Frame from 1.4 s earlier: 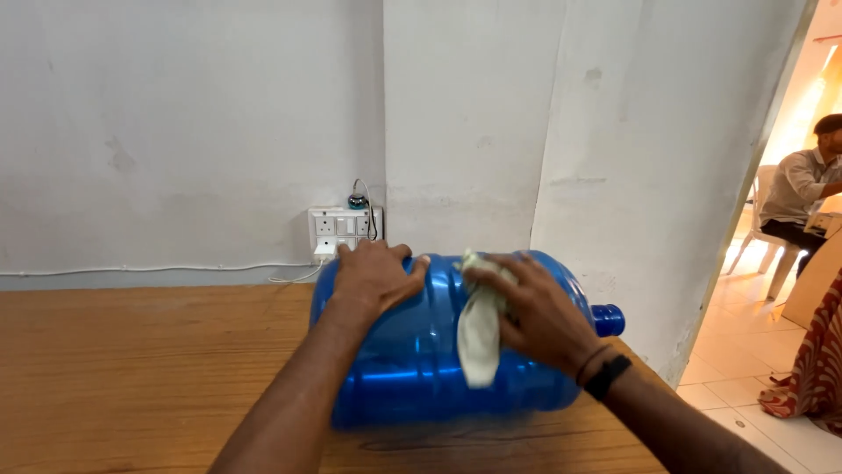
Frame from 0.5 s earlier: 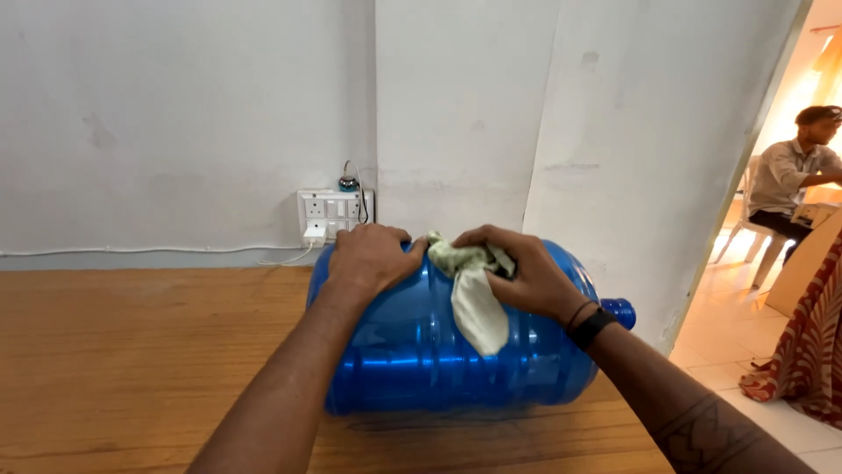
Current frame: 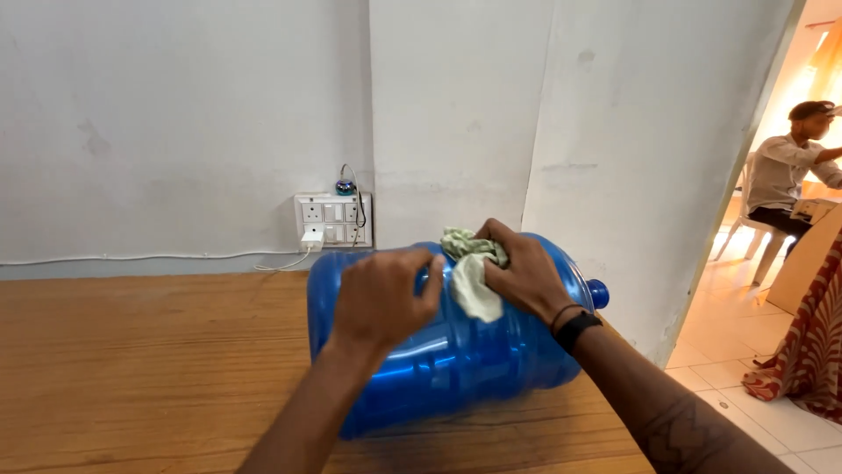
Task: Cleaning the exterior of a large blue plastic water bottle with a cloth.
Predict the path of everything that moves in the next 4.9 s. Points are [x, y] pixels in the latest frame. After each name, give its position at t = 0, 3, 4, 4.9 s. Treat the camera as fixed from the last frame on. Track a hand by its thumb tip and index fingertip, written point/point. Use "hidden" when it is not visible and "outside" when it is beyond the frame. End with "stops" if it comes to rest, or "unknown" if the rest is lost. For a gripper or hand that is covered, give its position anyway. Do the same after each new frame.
pale green checked cloth: [474, 266] [461, 263] [463, 306] [495, 259]
right hand: [483, 261]/[480, 249] [476, 254]/[470, 243] [471, 299]/[448, 261] [503, 294]/[477, 272]

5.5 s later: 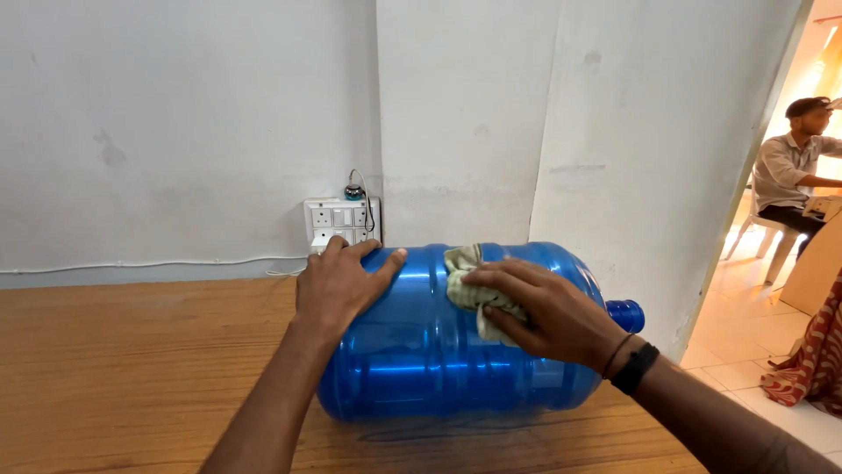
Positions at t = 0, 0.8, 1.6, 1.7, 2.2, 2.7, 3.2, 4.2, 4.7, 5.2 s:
pale green checked cloth: [479, 292] [448, 256] [404, 275] [410, 285] [408, 244] [395, 245] [404, 243] [427, 249] [462, 252] [502, 319]
left hand: [404, 258]/[371, 248] [392, 247]/[375, 249] [404, 256]/[379, 240] [410, 263]/[384, 240] [384, 237]/[385, 220] [400, 249]/[392, 240] [403, 244]/[399, 234] [427, 257]/[429, 241] [441, 263]/[455, 237] [473, 318]/[503, 295]
right hand: [491, 307]/[472, 275] [449, 264]/[440, 239] [420, 289]/[406, 251] [428, 282]/[412, 240] [467, 252]/[472, 248] [466, 252]/[471, 249] [467, 251]/[472, 248] [466, 249]/[472, 247] [486, 243]/[477, 243] [486, 234]/[476, 246]

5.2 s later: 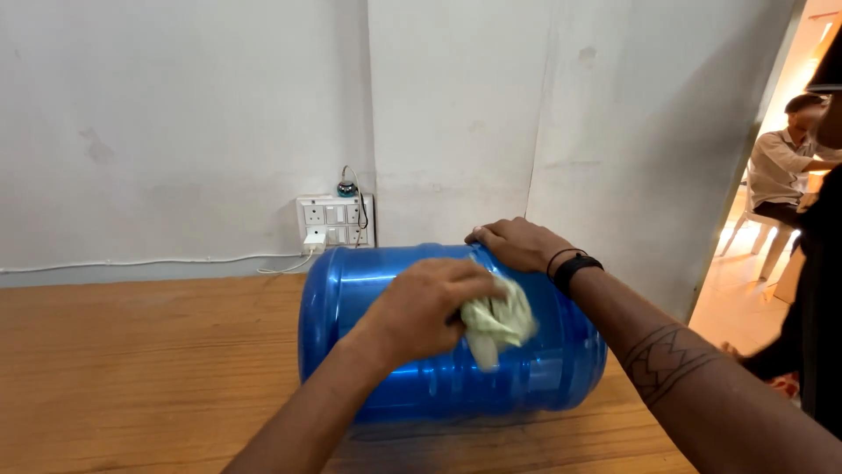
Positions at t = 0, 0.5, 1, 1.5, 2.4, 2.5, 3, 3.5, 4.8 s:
pale green checked cloth: [496, 317] [466, 284] [439, 280] [479, 251] [475, 267] [456, 301] [437, 316] [431, 332] [494, 284]
left hand: [467, 316]/[497, 294] [433, 282]/[450, 261] [421, 295]/[437, 247] [463, 255]/[455, 182] [413, 246]/[400, 245] stops
right hand: [480, 231]/[470, 244] [477, 233]/[470, 245] [477, 234]/[469, 245] [466, 241]/[456, 222] [472, 272]/[465, 256] [464, 313]/[446, 292] [448, 349]/[419, 323] [448, 375]/[425, 345] [481, 291]/[469, 263]

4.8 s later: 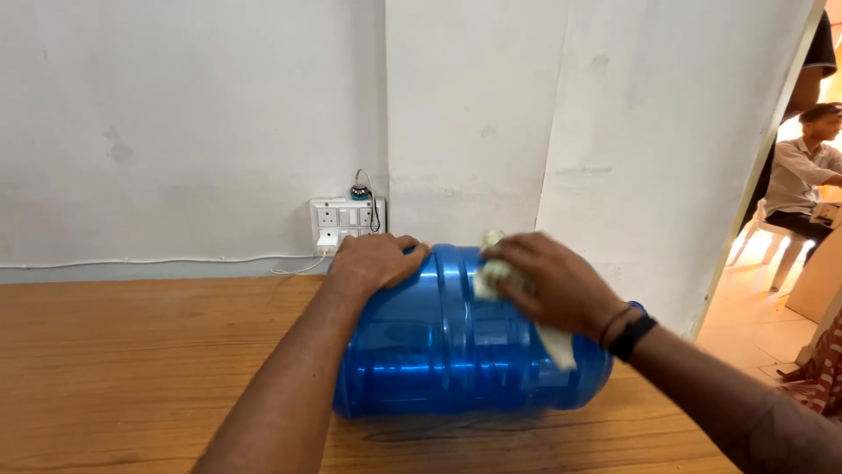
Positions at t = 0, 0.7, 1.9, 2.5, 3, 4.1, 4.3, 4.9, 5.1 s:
pale green checked cloth: [507, 283] [516, 259] [495, 285] [485, 271] [496, 242] [438, 273] [454, 275] [432, 331] [379, 285]
left hand: [425, 246]/[412, 247] [426, 246]/[414, 247] [425, 243]/[413, 243] [426, 245]/[414, 246] [425, 242]/[413, 246] [418, 227]/[412, 216] [473, 271]/[469, 222] [430, 367]/[429, 315] [389, 307]/[373, 265]
right hand: [494, 290]/[482, 263] [503, 249]/[502, 240] [487, 287]/[480, 250] [479, 259]/[459, 239] [496, 241]/[485, 219] [462, 253]/[457, 234] [465, 246]/[463, 216] [461, 240]/[463, 240] [460, 241]/[465, 241]

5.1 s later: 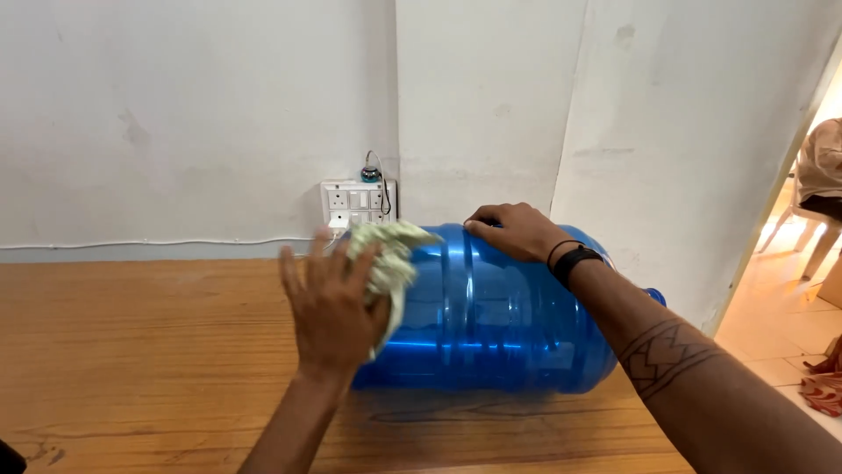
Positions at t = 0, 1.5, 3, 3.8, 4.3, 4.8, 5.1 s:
pale green checked cloth: [385, 267] [439, 284] [422, 216] [467, 216] stops
left hand: [395, 290]/[379, 248] [441, 313]/[434, 261] [420, 214]/[403, 210] [295, 242]/[174, 72] unknown
right hand: [469, 225]/[474, 224] [467, 228]/[467, 228] [468, 238]/[455, 194] [469, 235]/[470, 217] [470, 235]/[470, 212] [469, 236]/[473, 208] [470, 230]/[460, 187]

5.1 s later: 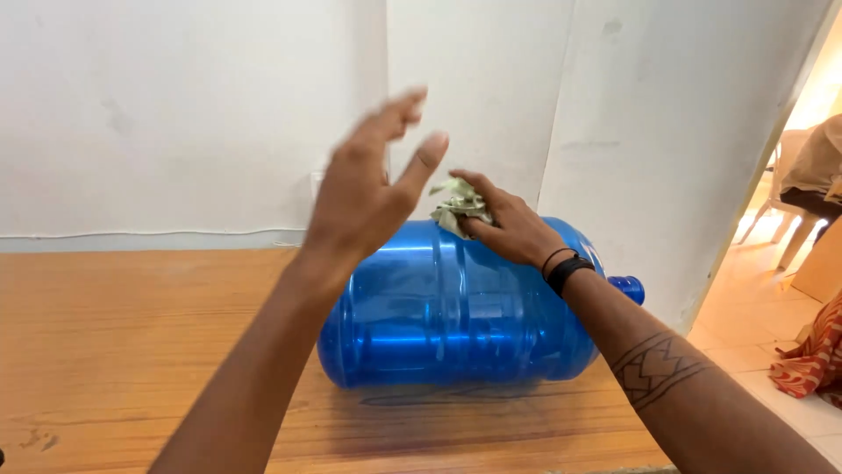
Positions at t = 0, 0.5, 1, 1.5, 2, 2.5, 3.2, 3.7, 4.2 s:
large blue plastic water bottle: [463, 302] [461, 299] [458, 303] [460, 302] [459, 300] [461, 311] [455, 320] stops
pale green checked cloth: [459, 208] [465, 226] [505, 248] [494, 251] [478, 227] [465, 226] [453, 219] [448, 215] [451, 236]
left hand: [437, 145]/[418, 97] [416, 214]/[409, 223] [414, 217]/[410, 220] [413, 216]/[410, 219] [414, 217]/[408, 218] [420, 223]/[407, 229] [429, 212]/[428, 203] [428, 225]/[422, 211] [458, 248]/[445, 234]
right hand: [464, 223]/[454, 179] [456, 224]/[461, 219] [491, 241]/[491, 232] [483, 261]/[482, 239] [473, 218]/[472, 212] [467, 223]/[452, 212] [457, 223]/[441, 196] [467, 207]/[450, 189] [460, 212]/[453, 214]

